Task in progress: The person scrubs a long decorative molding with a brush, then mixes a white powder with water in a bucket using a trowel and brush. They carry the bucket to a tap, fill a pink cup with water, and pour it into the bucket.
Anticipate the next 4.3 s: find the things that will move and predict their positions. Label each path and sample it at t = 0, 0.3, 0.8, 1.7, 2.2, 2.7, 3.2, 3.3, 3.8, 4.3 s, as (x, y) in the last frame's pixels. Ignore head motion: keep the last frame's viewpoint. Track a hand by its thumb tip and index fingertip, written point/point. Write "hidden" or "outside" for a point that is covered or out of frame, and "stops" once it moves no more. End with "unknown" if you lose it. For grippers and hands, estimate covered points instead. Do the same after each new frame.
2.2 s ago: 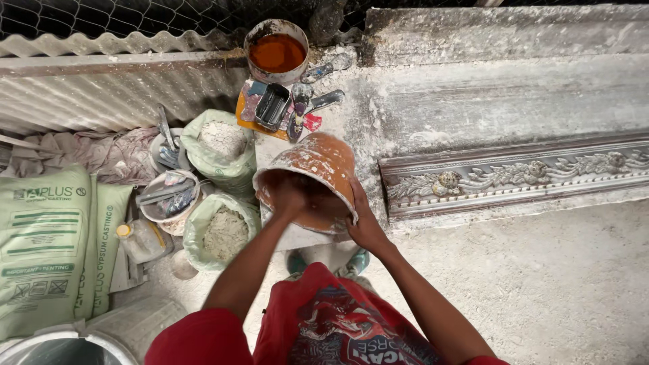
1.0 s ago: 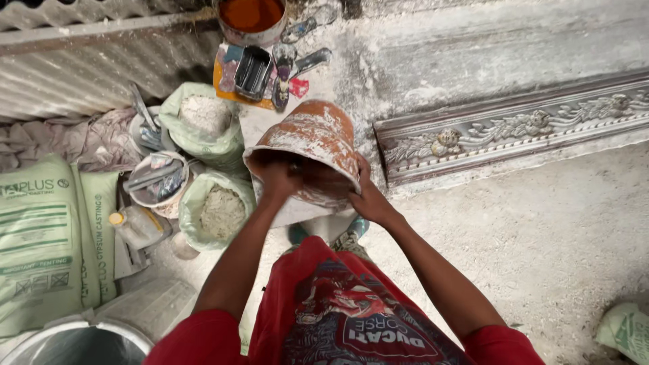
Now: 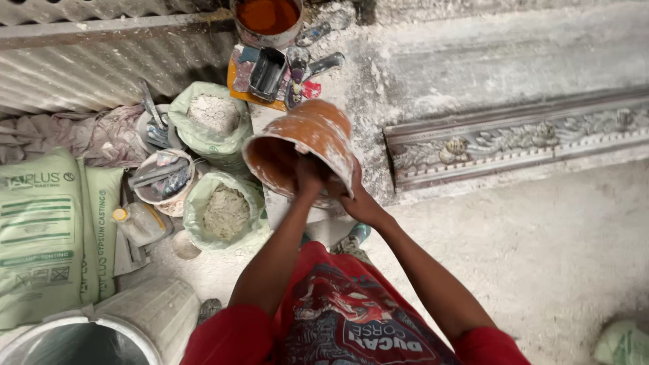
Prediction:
wide yellow paintbrush: (297, 176) (296, 167) (300, 188) (279, 183) (293, 157) (305, 188) (305, 171) (294, 171) (307, 192) (309, 200)
left hand: (327, 156)/(319, 144) (301, 174)/(294, 160) (309, 182)/(300, 169) (293, 185)/(290, 182) (300, 165)/(292, 157) (305, 187)/(300, 179) (308, 177)/(297, 175) (307, 164)/(298, 155) (306, 190)/(305, 184) (317, 197)/(312, 187)
right hand: (342, 198)/(354, 152) (336, 196)/(354, 153) (340, 199)/(350, 157) (334, 197)/(342, 164) (348, 187)/(349, 138) (344, 198)/(360, 163) (351, 189)/(355, 140) (344, 194)/(353, 145) (335, 200)/(355, 161) (338, 201)/(342, 158)

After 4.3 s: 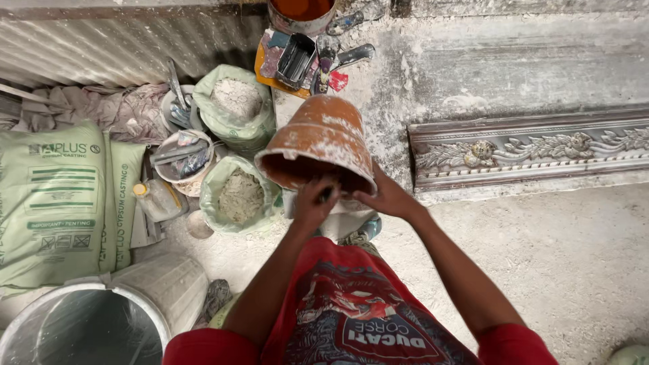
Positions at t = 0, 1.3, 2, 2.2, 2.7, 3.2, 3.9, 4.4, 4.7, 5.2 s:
orange plaster-stained bucket: (318, 147) (323, 163) (311, 157) (308, 159) (305, 152) (304, 149) (363, 167) (432, 236) (474, 266) (598, 311)
wide yellow paintbrush: (327, 193) (312, 150) (322, 183) (322, 147) (305, 151) (301, 159) (278, 17) outside outside hidden
left hand: (335, 190)/(331, 180) (325, 152)/(319, 151) (327, 152)/(339, 137) (321, 147)/(313, 143) (304, 148)/(289, 145) (283, 152)/(287, 141) (292, 32)/(288, 19) outside (407, 88)/(407, 79) (614, 259)/(602, 249)
right hand: (355, 196)/(364, 153) (355, 168)/(352, 117) (304, 122)/(298, 106) (297, 120)/(293, 108) (305, 106)/(302, 95) (309, 97)/(308, 89) (406, 170)/(402, 165) (456, 274)/(453, 261) (476, 314)/(477, 302) (574, 359)/(573, 347)

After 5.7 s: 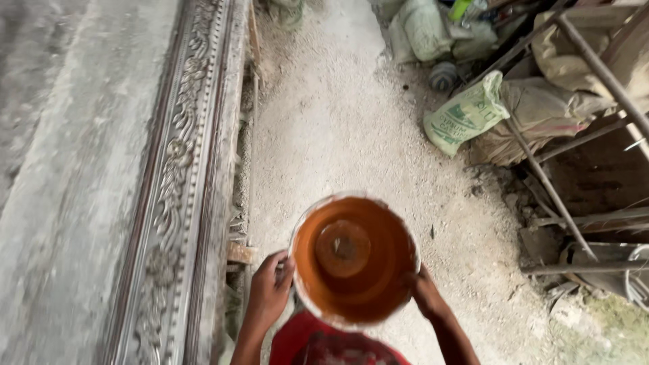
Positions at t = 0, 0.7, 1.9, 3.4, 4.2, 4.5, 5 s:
orange plaster-stained bucket: (354, 260) (357, 65) outside outside outside outside outside
left hand: (293, 261)/(288, 250) (313, 39)/(314, 46) outside outside outside outside outside
right hand: (403, 278)/(395, 262) (394, 103)/(391, 100) outside outside outside outside outside

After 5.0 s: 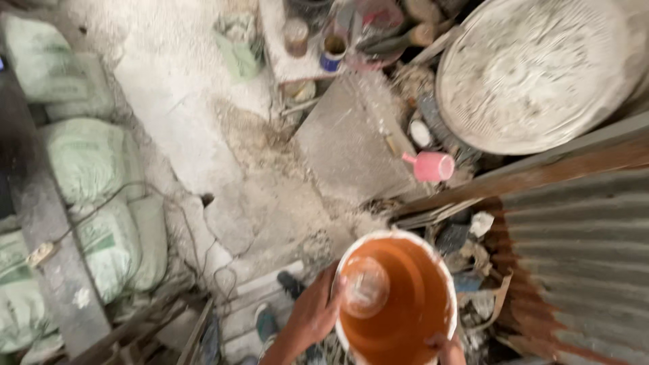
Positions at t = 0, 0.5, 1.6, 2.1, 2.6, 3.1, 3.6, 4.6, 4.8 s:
orange plaster-stained bucket: (393, 299) (379, 261) (310, 232) (332, 225) (327, 234) (300, 199) (298, 206) stops
pink plastic dipper cup: (433, 166) (433, 166) (433, 166) (433, 166) (433, 166) (433, 166) (433, 166) (354, 189) (369, 232)
dark flip-flop with grey sole: hidden (298, 326) (304, 335) (240, 285) (225, 286) (225, 286) hidden hidden hidden
left hand: (340, 276)/(340, 257) (289, 282)/(283, 280) (304, 324)/(304, 311) (230, 268)/(234, 262) (281, 229)/(279, 224) (289, 211)/(279, 210) (321, 213)/(314, 213) (345, 214)/(343, 209) (356, 236)/(354, 238)
right hand: (431, 332)/(429, 314) (389, 295)/(391, 281) (333, 246)/(330, 230) (351, 242)/(350, 231) (342, 251)/(341, 247) (346, 233)/(347, 229) (361, 246)/(360, 239) (384, 247)/(383, 239) (383, 241)/(386, 235)

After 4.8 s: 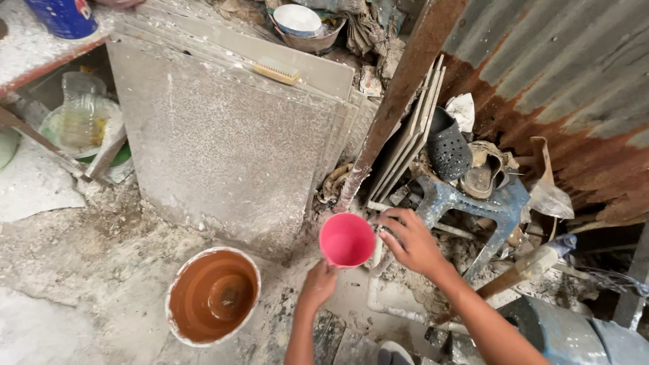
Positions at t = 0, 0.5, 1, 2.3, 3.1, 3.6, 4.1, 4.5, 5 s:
pink plastic dipper cup: (347, 240) (344, 228) (356, 222) (357, 228) (355, 229) (354, 229) (347, 228) stops
small dark tap handle: (380, 229) (382, 210) (379, 215) stops
left hand: (335, 261)/(333, 265) (341, 254)/(341, 259) (350, 249)/(346, 258) (350, 255)/(345, 267) (347, 253)/(346, 269) (343, 253)/(345, 269) (338, 255)/(336, 268) stops
right hand: (382, 234)/(376, 221) (371, 213)/(383, 205) (388, 211)/(382, 204) (387, 222)/(375, 211) stops

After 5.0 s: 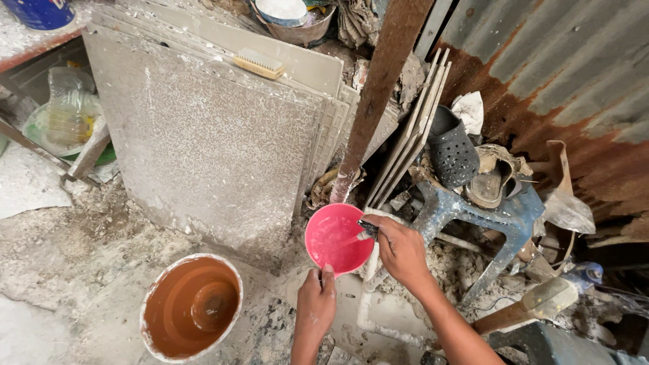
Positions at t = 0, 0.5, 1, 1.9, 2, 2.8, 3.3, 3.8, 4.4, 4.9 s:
left hand: (328, 267)/(327, 282) (326, 267)/(327, 284) (330, 270)/(328, 288) stops

